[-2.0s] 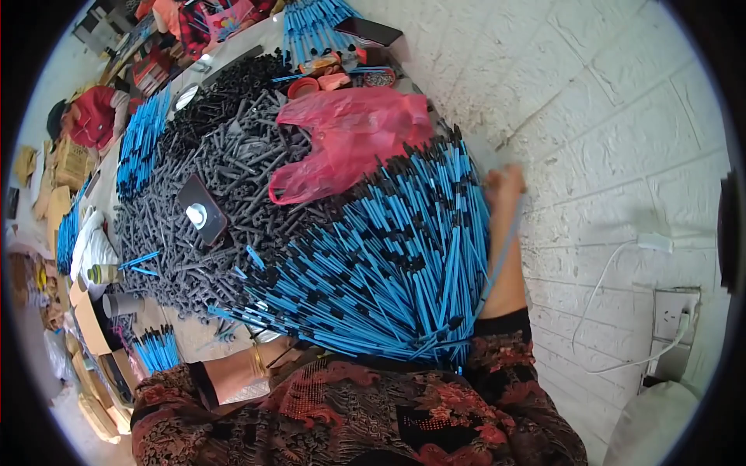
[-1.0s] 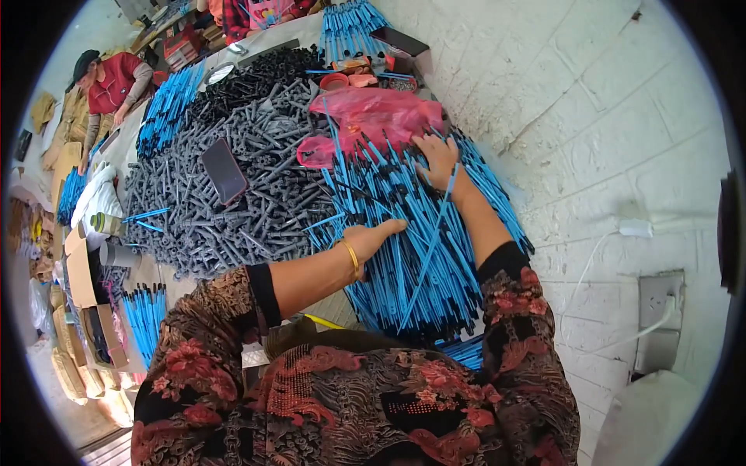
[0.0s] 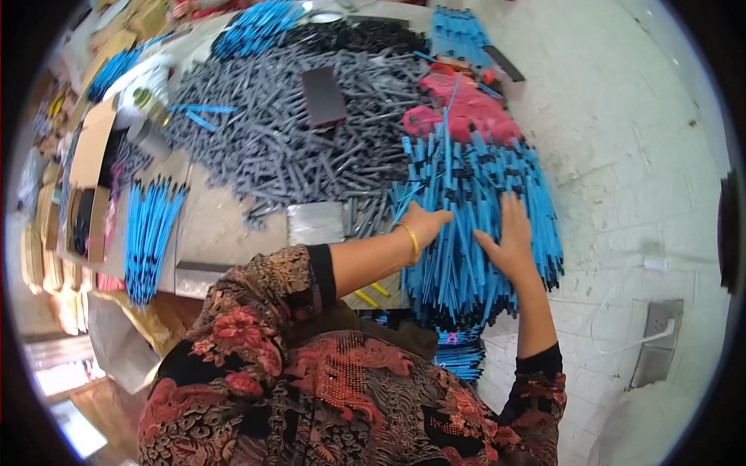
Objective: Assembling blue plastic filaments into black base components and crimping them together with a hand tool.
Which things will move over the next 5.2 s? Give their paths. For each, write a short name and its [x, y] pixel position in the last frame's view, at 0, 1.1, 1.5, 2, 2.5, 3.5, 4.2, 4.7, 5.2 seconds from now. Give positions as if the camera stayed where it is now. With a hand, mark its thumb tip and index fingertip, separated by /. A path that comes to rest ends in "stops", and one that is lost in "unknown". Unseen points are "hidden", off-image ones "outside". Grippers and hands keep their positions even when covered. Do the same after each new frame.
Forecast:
large pile of blue ribs with black tips: [476, 227] [467, 222] [487, 217] [483, 211] [461, 216] hidden [467, 226] stops
left hand: [452, 213]/[416, 210] [434, 214]/[384, 198] [472, 211]/[422, 193] [441, 218]/[396, 197] [273, 241]/[274, 192] [138, 289]/[140, 285] [281, 329]/[285, 323] [333, 325]/[342, 321] [322, 317]/[327, 314]
right hand: [477, 237]/[504, 196] [464, 230]/[494, 201] [489, 207]/[517, 191] [479, 215]/[511, 189] unknown

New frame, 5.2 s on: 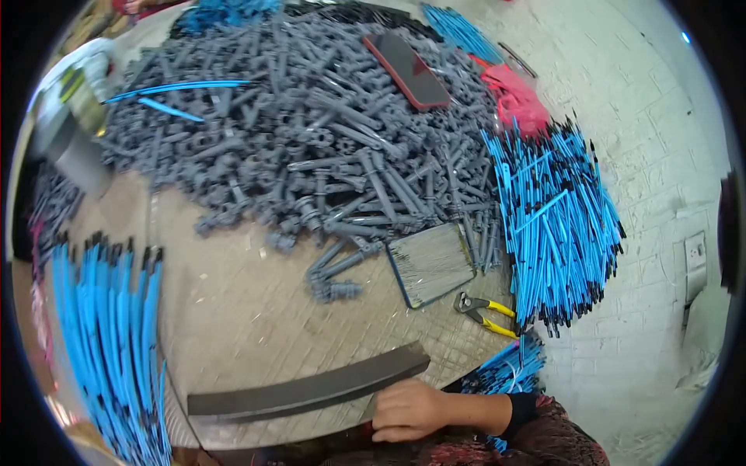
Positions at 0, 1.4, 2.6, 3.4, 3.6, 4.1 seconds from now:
small stack of assembled blue rib frames: [111, 344] [100, 332] [112, 394] stops
handful of blue ribs with black joints: hidden hidden hidden [486, 414] [477, 433] outside
left hand: [379, 374]/[378, 368] [129, 344]/[89, 303] [283, 433]/[272, 425] [430, 450]/[456, 431] outside outside
right hand: [378, 438]/[383, 426] [510, 291]/[523, 267] [606, 297]/[614, 287] [518, 399]/[516, 400] [517, 395]/[523, 379] [611, 209]/[609, 201]

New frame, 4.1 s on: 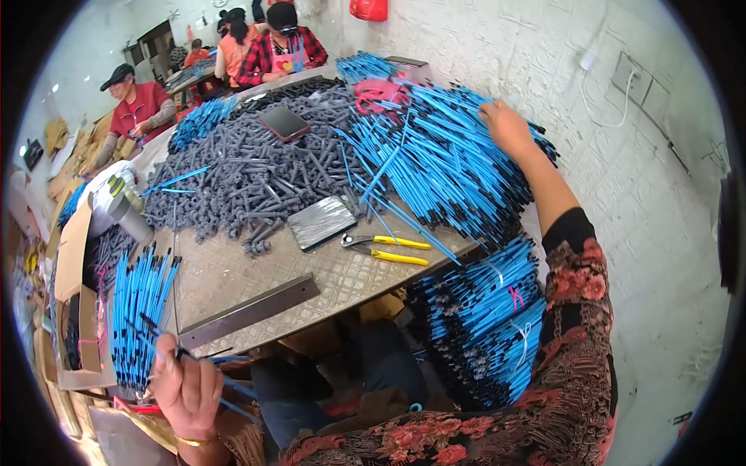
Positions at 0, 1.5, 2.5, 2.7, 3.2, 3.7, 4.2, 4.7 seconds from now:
handful of blue ribs with black joints: [192, 363] [228, 346] [235, 324] [251, 324] [232, 363] [218, 349] [242, 320] [222, 338]
left hand: [165, 367]/[170, 342] [210, 332]/[220, 314] [211, 287]/[212, 274] [205, 292]/[209, 278] [217, 357]/[219, 344] [202, 331]/[212, 301] [192, 290]/[206, 267] [200, 305]/[200, 299]
right hand: [482, 115]/[482, 111] [468, 116]/[478, 124] [390, 355]/[387, 359] [387, 351]/[376, 339] [479, 155]/[484, 148] [458, 137]/[458, 128] [389, 324]/[372, 321] [368, 359]/[352, 335]

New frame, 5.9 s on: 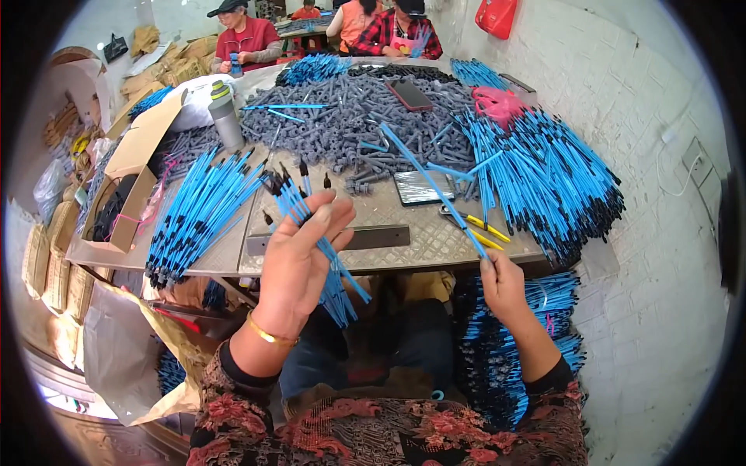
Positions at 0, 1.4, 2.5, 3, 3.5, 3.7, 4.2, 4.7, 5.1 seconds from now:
handful of blue ribs with black joints: [317, 247] [323, 259] [338, 279] [312, 285] [306, 286] [299, 276] [271, 271] [291, 265] [289, 266]
left hand: [321, 209]/[329, 194] [328, 256]/[335, 237] [333, 284]/[336, 275] [323, 292]/[336, 280] [310, 289]/[327, 271] [298, 276]/[310, 250] [262, 255]/[263, 244] [277, 233]/[279, 231] [252, 238]/[254, 238]
right hand: [486, 263]/[485, 260] [568, 155]/[568, 167] [571, 167]/[573, 164] [585, 171]/[589, 172] [596, 141]/[598, 141] [562, 127]/[563, 125] [448, 207]/[435, 215] [366, 297]/[359, 306] [367, 334]/[367, 311]

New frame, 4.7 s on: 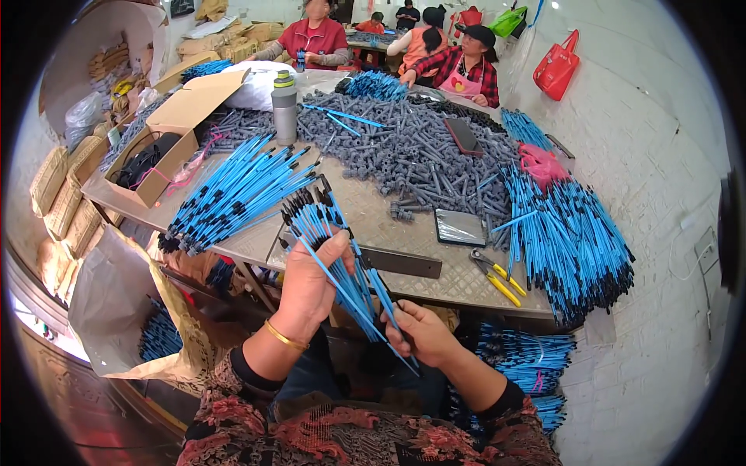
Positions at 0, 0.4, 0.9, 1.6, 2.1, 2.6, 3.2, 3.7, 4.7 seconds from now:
handful of blue ribs with black joints: [338, 266] [333, 265] [361, 279] [250, 278] [222, 296] [312, 320] [304, 346] [257, 346] [306, 324]
left hand: [338, 232]/[339, 231] [308, 230]/[309, 231] [355, 275]/[368, 256] [257, 299]/[273, 287] [220, 308]/[238, 302] [315, 307]/[327, 328] [294, 336]/[319, 345] [304, 402]/[314, 395] [290, 333]/[318, 339]
right hand: [397, 312]/[387, 319] [384, 347]/[387, 326] [443, 338]/[440, 319] [309, 301]/[302, 271] [249, 313]/[240, 275] [359, 330]/[347, 283] [344, 333]/[317, 295] [335, 301]/[306, 269] [319, 324]/[299, 279]

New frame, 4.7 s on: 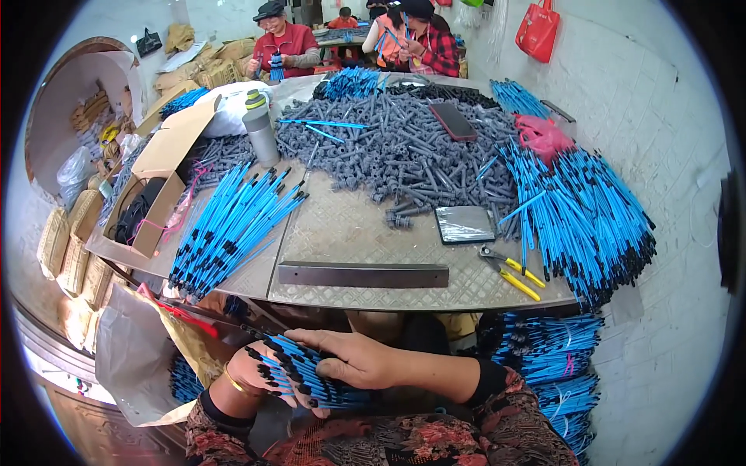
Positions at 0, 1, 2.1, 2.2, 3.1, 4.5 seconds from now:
handful of blue ribs with black joints: [305, 373] [273, 376] [253, 409] [253, 407] [309, 335] [339, 314]
left hand: [293, 381]/[322, 383] [304, 360]/[323, 384] [292, 395]/[310, 438] [291, 387]/[311, 428] [310, 368]/[323, 358] [349, 325]/[357, 311]
right hand: [315, 377]/[290, 330] [349, 341]/[324, 307] [357, 413]/[329, 359] [351, 420]/[315, 366] [361, 285]/[306, 287] [463, 230]/[464, 224]

